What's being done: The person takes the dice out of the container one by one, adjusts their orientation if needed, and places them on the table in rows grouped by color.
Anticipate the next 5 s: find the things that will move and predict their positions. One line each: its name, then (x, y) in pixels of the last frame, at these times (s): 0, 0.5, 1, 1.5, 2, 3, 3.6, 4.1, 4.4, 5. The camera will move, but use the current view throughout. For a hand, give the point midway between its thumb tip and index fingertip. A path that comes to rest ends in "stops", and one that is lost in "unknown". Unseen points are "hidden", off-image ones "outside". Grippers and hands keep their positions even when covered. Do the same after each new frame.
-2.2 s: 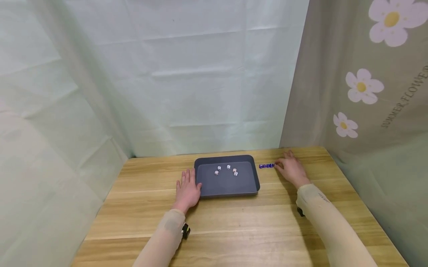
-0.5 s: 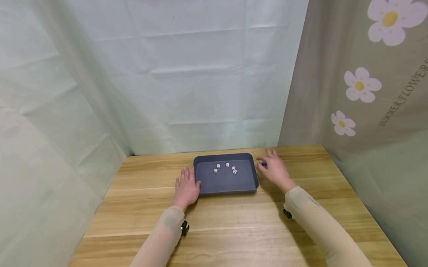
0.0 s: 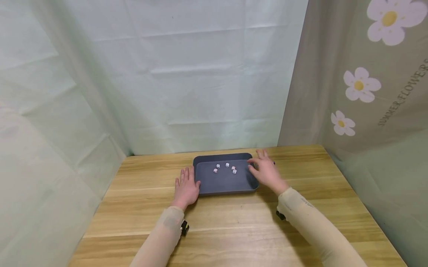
right hand: (242, 165) (233, 169) (229, 171) (228, 173) (228, 174) (228, 173) (228, 173) (230, 173) (231, 173) (233, 170)

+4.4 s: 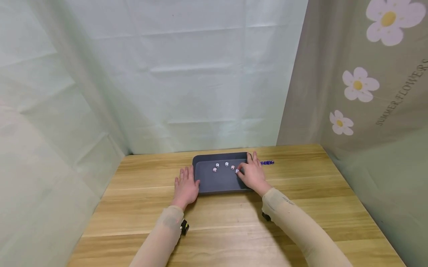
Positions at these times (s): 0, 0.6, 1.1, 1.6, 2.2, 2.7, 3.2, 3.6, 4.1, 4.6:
white die: (237, 171) (239, 169) (249, 161) (257, 162) (260, 167) stops
right hand: (230, 172) (233, 170) (243, 163) (251, 163) (254, 168) stops

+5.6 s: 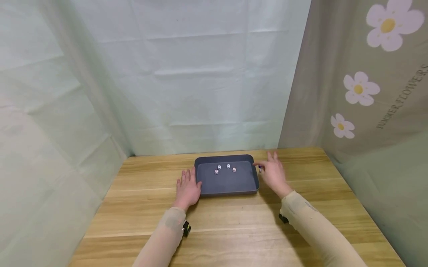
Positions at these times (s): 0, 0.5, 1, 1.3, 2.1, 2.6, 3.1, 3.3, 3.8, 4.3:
right hand: (251, 166) (241, 168) (231, 169) (228, 169) stops

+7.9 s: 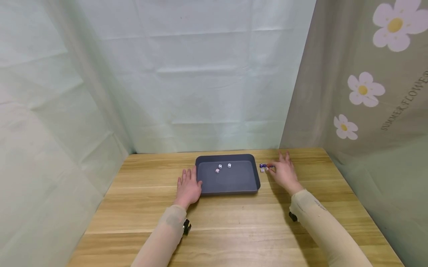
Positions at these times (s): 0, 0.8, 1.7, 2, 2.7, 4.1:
right hand: (261, 169) (259, 171) (260, 171) (260, 171) (258, 169) (212, 172)

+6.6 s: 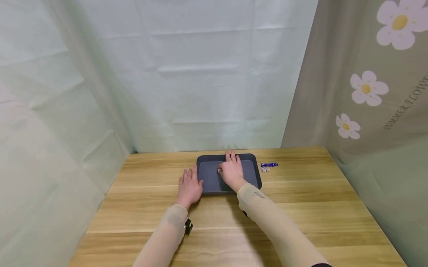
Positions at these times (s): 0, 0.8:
right hand: (211, 171) (219, 168)

